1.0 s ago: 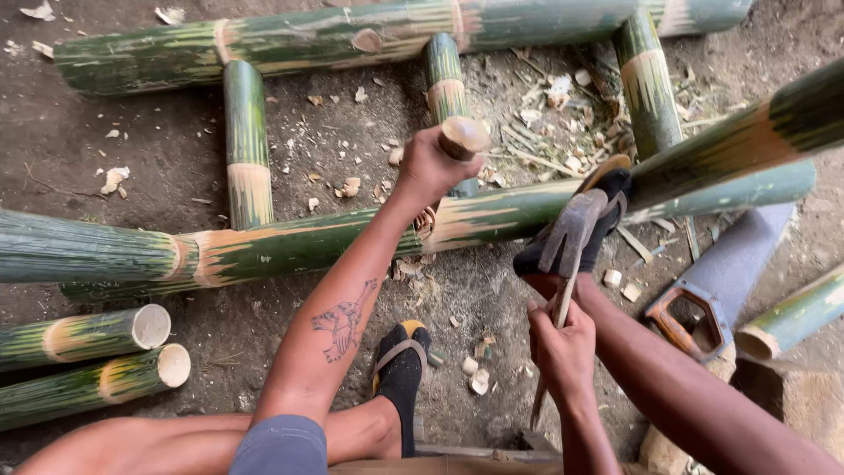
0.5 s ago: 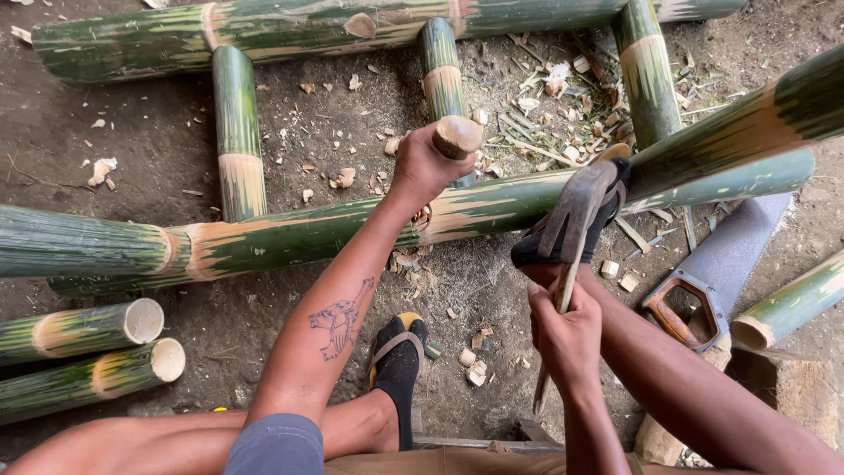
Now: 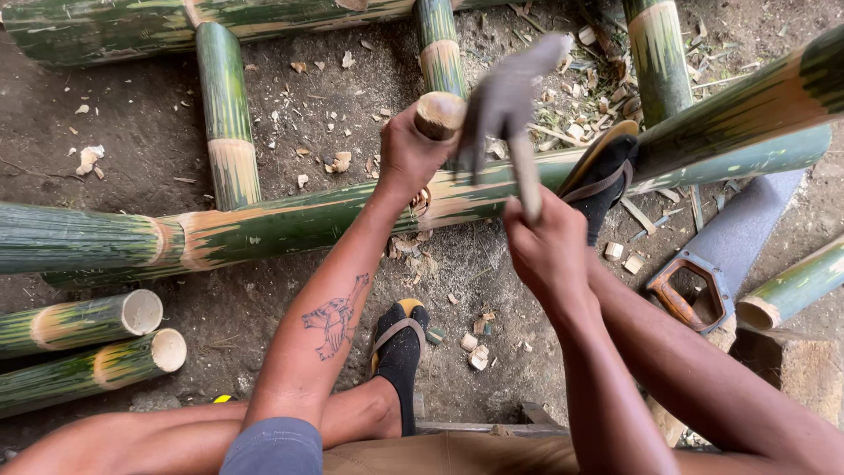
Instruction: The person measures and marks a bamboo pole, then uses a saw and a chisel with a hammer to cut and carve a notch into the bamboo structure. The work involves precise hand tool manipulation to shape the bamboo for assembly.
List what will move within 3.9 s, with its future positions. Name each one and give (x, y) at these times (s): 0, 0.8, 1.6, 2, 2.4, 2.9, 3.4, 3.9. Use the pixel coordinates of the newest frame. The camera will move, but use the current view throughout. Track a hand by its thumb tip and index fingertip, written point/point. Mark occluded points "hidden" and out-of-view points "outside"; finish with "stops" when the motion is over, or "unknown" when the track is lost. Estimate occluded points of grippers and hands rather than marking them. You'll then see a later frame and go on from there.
claw hammer with wooden handle: (518, 145) (529, 1) (558, 224) (541, 258) (540, 258) (497, 253) (483, 266) (479, 268)
chisel with wooden handle: (430, 139) (420, 127) (458, 161) (436, 164) (371, 111) (314, 186) (325, 184) (328, 182)
left hand: (464, 136)/(452, 116) (450, 132)/(437, 112) (474, 158)/(466, 124) (452, 164)/(450, 138) (399, 97)/(384, 88) (303, 154)/(295, 154) (312, 153)/(303, 155) (321, 148)/(316, 151)
right hand: (509, 204)/(515, 221) (541, 119)/(538, 130) (521, 249)/(534, 273) (511, 279)/(525, 296) (511, 277)/(526, 291) (472, 272)/(489, 282) (465, 284)/(480, 296) (462, 290)/(472, 299)

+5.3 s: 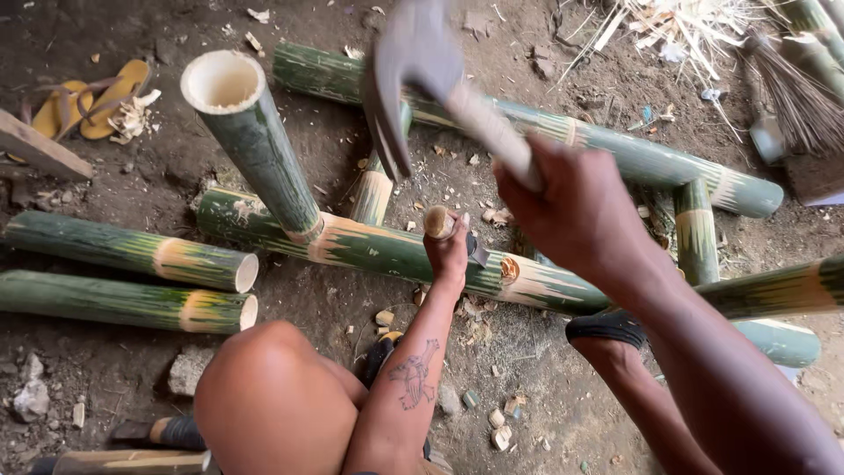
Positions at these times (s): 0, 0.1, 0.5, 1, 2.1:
claw hammer with wooden handle: (477, 119) (499, 87) (449, 66) (436, 74) (450, 27)
right hand: (510, 191)/(521, 200) (503, 187)/(507, 194) (505, 155)/(514, 171) (506, 156)/(512, 159) (471, 132)/(474, 146)

